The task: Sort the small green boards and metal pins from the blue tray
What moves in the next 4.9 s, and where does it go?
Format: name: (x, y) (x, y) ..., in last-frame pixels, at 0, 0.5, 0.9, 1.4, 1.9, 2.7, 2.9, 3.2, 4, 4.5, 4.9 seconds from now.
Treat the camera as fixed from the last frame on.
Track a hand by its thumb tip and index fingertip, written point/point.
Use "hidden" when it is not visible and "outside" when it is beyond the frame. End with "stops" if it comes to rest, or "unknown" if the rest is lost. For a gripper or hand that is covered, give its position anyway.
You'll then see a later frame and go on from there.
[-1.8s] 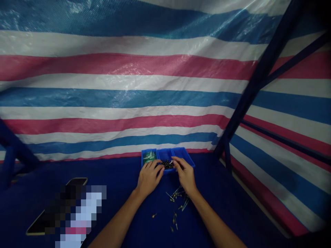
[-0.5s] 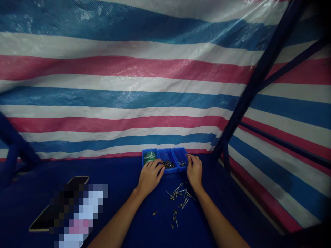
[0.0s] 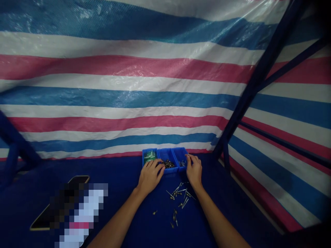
right hand: (188, 156)/(185, 155) (185, 157)/(185, 155) (187, 158)/(186, 157) (185, 158)/(184, 157) (186, 158)/(184, 157) (181, 160)/(180, 159) (182, 160)/(180, 159) (181, 160)/(180, 158) (159, 185)/(160, 183) (155, 192)/(157, 190) (152, 197)/(151, 195)

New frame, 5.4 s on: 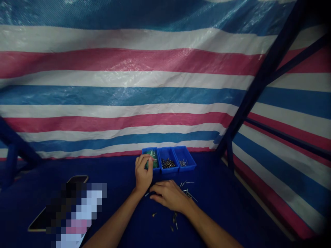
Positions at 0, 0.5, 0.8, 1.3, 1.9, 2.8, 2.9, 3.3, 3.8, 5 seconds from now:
thin silver metal pin: (147, 194) (149, 189) (160, 172) (173, 161) (168, 166) (177, 159) (178, 158) (180, 154) (182, 154) hidden
left hand: (150, 159)/(154, 162) (144, 155)/(143, 152) (148, 157)/(147, 153) (154, 160)/(155, 156) (162, 167)/(165, 165) (167, 170)/(166, 169) stops
right hand: (151, 198)/(149, 195) (153, 188)/(153, 190) (164, 172)/(162, 174) (176, 163)/(173, 162) (171, 165)/(172, 167) (178, 159)/(179, 162) (180, 159)/(180, 162) (183, 157)/(182, 160) (185, 157)/(183, 157) (175, 163)/(178, 172)

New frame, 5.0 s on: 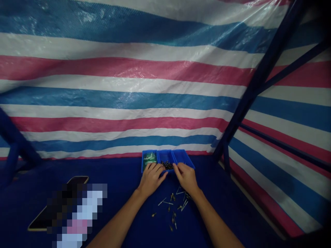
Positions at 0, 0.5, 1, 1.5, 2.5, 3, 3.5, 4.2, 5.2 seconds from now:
thin silver metal pin: hidden hidden (193, 201) (193, 201) (184, 167) (183, 171) (187, 168) stops
left hand: (166, 172)/(166, 170) (161, 167)/(163, 164) (159, 167)/(160, 166) (162, 168)/(163, 168) (164, 170)/(166, 169) stops
right hand: (175, 165)/(177, 173) (170, 180)/(168, 180) (176, 177)/(175, 179) (195, 205)/(196, 199) (188, 168)/(183, 166) (186, 171)/(186, 174) (190, 170)/(186, 168) stops

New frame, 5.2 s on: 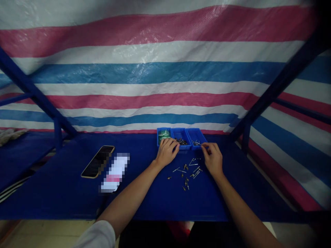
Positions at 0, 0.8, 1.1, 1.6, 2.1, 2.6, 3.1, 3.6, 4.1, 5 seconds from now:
thin silver metal pin: (198, 159) (198, 159) (198, 159) (198, 159) (198, 159) (199, 159) (199, 148) (199, 145) (197, 149) (200, 145)
right hand: (203, 146)/(202, 145) (201, 147)/(201, 146) (202, 147)/(200, 147) (204, 146)/(201, 144) (205, 145)/(204, 145) (202, 160)/(202, 160) (201, 149)/(200, 151) (203, 147)/(200, 147) (198, 149)/(198, 152) (202, 147)/(200, 148)

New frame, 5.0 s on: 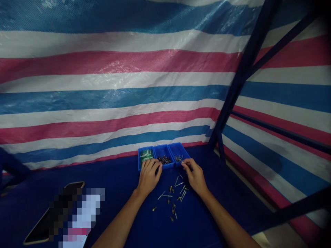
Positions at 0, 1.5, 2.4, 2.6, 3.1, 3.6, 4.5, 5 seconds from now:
thin silver metal pin: (182, 163) (182, 164) (184, 156) hidden hidden hidden hidden hidden
thin silver metal pin: (180, 175) (180, 175) (180, 175) (180, 175) (178, 175) (177, 170) (182, 165) (184, 166)
right hand: (184, 164)/(183, 165) (184, 163)/(185, 166) (184, 160)/(185, 159) (185, 159)/(187, 160) (179, 173)/(180, 175) (180, 169)/(179, 172) (183, 165)/(181, 167) (182, 165)/(181, 167)

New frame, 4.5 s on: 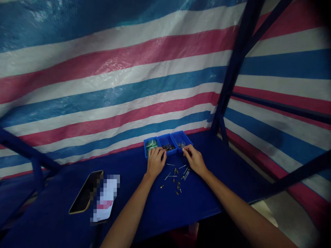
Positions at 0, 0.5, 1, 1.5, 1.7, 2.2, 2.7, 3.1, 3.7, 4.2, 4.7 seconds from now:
right hand: (184, 150)/(183, 151) (184, 150)/(183, 152) (185, 149)/(182, 149) (184, 149)/(182, 148) (184, 149)/(183, 150) (184, 150)/(184, 151) (184, 150)/(183, 149) (183, 150)/(184, 152) (186, 149)/(182, 147) (189, 147)/(185, 147) (177, 161)/(181, 160)

